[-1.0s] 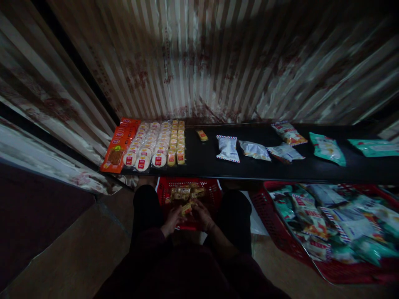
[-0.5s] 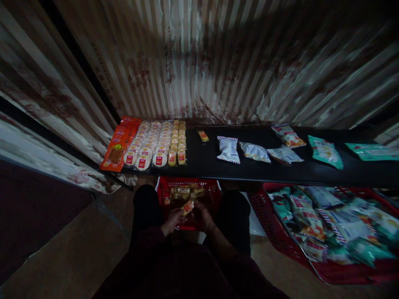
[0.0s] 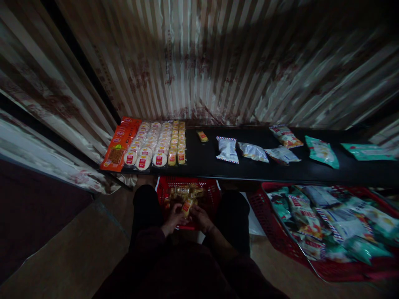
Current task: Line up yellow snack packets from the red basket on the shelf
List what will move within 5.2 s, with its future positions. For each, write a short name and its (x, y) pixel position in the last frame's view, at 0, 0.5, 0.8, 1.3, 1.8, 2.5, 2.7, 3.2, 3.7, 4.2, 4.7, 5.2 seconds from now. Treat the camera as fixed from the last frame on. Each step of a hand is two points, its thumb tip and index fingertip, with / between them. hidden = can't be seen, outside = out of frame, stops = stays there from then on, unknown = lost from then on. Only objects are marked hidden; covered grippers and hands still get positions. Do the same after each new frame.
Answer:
left hand: (187, 211)/(182, 207) (188, 213)/(185, 209) (186, 211)/(185, 209) (184, 209)/(184, 211) (181, 209)/(183, 211) (188, 214)/(182, 211) (188, 216)/(182, 212) (184, 213)/(183, 213) (186, 212)/(183, 213) (189, 212)/(184, 214) (192, 214)/(188, 216) (193, 216)/(188, 218)

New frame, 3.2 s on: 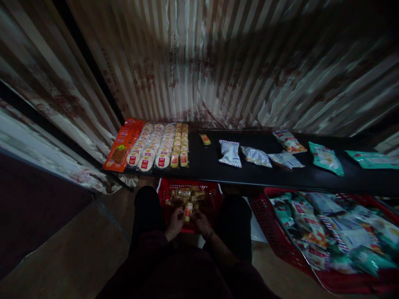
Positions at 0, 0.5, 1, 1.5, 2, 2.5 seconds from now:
left hand: (185, 216)/(184, 215) (187, 215)/(185, 216) (190, 216)/(185, 217) (193, 218)/(189, 219) (194, 220)/(189, 221) (196, 218)/(193, 217)

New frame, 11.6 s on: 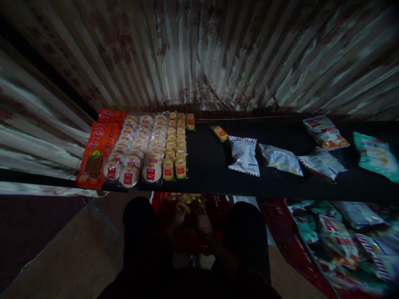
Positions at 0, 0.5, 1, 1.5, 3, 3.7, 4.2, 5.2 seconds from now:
yellow snack packet with red label: (184, 207) (183, 222) (184, 226) (186, 234) (182, 227) (185, 230) (191, 232) (198, 223)
left hand: (187, 208)/(184, 202) (183, 215)/(184, 215) unknown
right hand: (192, 215)/(188, 209) (188, 226)/(186, 220) (191, 231)/(190, 223) (192, 238)/(189, 226) (194, 236)/(191, 226) (196, 241)/(191, 229) (194, 246)/(188, 234) (201, 230)/(199, 217)

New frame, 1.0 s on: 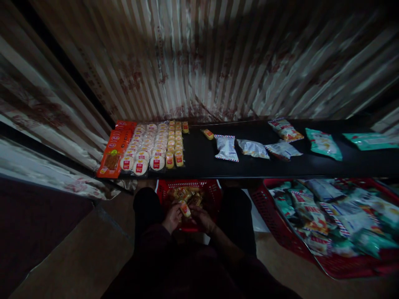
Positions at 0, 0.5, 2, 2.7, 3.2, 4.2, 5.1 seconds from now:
yellow snack packet with red label: (185, 209) (187, 214) (183, 209) (185, 209) (190, 205) (195, 201) (200, 189)
right hand: (191, 212)/(190, 208) (191, 213)/(189, 209) (192, 211)/(190, 207) (194, 212)/(190, 208) (192, 212)/(188, 210) (198, 204)/(197, 199) (202, 195)/(203, 188)

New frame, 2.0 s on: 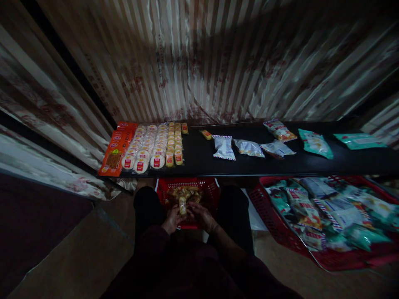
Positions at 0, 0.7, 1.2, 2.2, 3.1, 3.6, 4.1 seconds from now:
yellow snack packet with red label: (183, 206) (185, 206) (189, 202) (194, 198) (199, 185) (198, 177) (198, 167)
right hand: (192, 207)/(189, 204) (193, 208)/(189, 205) (191, 208)/(187, 207) (196, 201)/(196, 197) (201, 192)/(202, 185) (200, 184)/(200, 178) (199, 173)/(200, 167)

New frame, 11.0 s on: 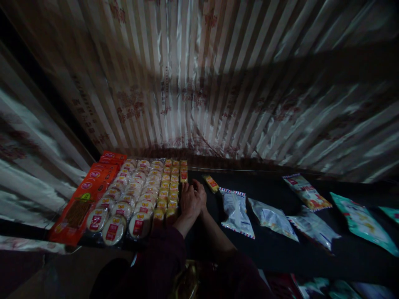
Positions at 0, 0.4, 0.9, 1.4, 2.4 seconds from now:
left hand: (199, 191)/(203, 182) (198, 221)/(200, 211) outside/(197, 283) outside (174, 298)/(173, 297)
right hand: (193, 191)/(191, 182) (196, 214)/(190, 204) (189, 286)/(183, 261) outside/(191, 293) unknown

